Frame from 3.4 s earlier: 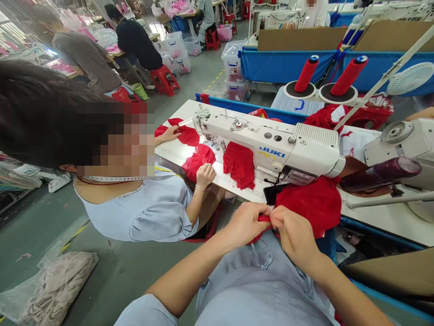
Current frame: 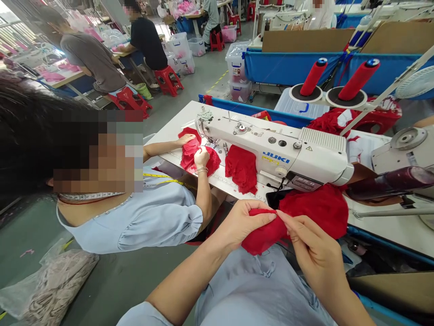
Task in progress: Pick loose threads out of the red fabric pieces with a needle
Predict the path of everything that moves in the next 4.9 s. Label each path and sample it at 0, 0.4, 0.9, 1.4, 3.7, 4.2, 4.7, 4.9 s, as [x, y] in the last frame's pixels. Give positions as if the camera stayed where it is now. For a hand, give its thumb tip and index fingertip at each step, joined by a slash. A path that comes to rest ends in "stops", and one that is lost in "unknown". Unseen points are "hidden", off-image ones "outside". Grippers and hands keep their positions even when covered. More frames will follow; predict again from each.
red fabric piece: [264, 233] [263, 232] [261, 233] [257, 238] [269, 232] [265, 242] [250, 238] [246, 235]
left hand: [282, 214]/[275, 217] [280, 215]/[273, 218] [281, 217]/[273, 222] [273, 227]/[270, 230] [284, 246]/[284, 236] [265, 239]/[270, 241] [260, 241]/[260, 227] [253, 236]/[248, 235]
right hand: [292, 227]/[274, 211] [291, 229]/[273, 212] [283, 228]/[271, 213] [274, 229]/[271, 223] unknown

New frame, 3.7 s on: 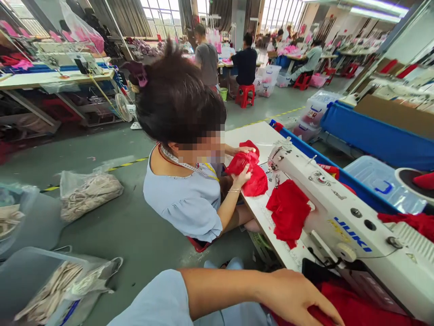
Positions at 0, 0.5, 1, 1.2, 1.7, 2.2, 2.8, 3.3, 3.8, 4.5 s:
red fabric piece: [313, 316] [293, 320] [287, 304] [290, 299] [319, 325] outside [334, 320] [328, 311] [340, 307] [325, 309]
needle: hidden hidden hidden hidden hidden outside [369, 325] [385, 323] outside outside
left hand: outside [296, 317]/[300, 325] [303, 320]/[301, 299] [301, 309]/[291, 300] [324, 309]/[310, 319] outside [347, 315]/[353, 319] [350, 311]/[334, 297] [344, 290]/[329, 289] [361, 313]/[344, 302]

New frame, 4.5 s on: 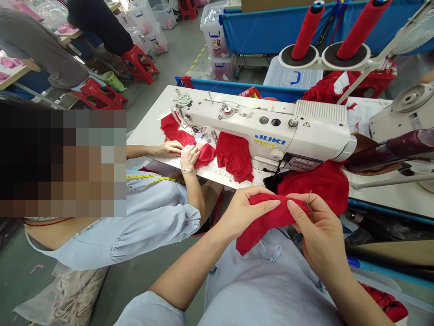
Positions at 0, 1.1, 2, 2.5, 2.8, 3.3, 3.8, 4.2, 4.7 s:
red fabric piece: [267, 218] [262, 222] [264, 227] [262, 231] [262, 232] [261, 230] [259, 227] [259, 227] [256, 228]
needle: [310, 196] hidden hidden [284, 207] [282, 205] [283, 206] [279, 204] [276, 203] [273, 202]
left hand: [282, 202]/[276, 201] [279, 200]/[278, 202] [283, 202]/[279, 204] [283, 203]/[276, 206] [281, 202]/[274, 204] [281, 205]/[279, 208] [277, 203]/[276, 206] [278, 204]/[278, 208] [277, 207]/[275, 211]
right hand: [289, 200]/[291, 200] [298, 214]/[279, 197] [294, 214]/[280, 200] [287, 212]/[281, 201] [286, 215]/[276, 201] [288, 214]/[279, 203] [292, 216]/[274, 201] [288, 216]/[274, 203] [279, 214]/[275, 206]

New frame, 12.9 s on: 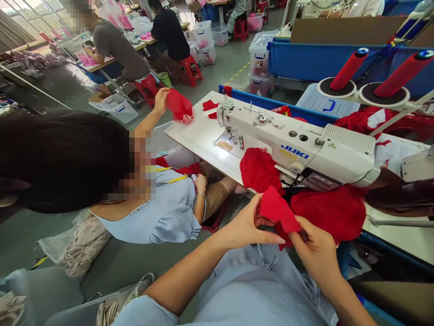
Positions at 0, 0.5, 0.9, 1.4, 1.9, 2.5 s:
red fabric piece: [278, 214] [274, 222] [283, 228] [277, 230] [275, 205] [282, 213]
left hand: [285, 237]/[280, 201] [278, 209]/[275, 209] [272, 212]/[270, 204] [261, 197]/[277, 207] [275, 192]/[275, 193] [289, 203]/[290, 203]
right hand: [288, 225]/[280, 222] [282, 227]/[276, 225] [300, 225]/[290, 225] [294, 211]/[292, 223] [297, 208]/[294, 206] [295, 209]/[290, 210]

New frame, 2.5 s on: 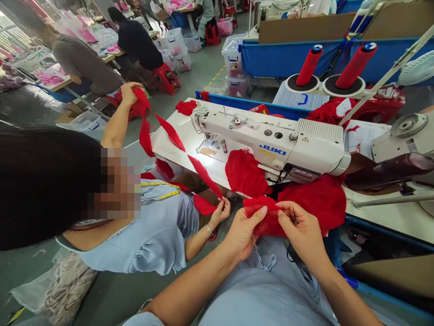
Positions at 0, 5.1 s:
left hand: [270, 207]/[273, 204] [181, 146]/[185, 148]

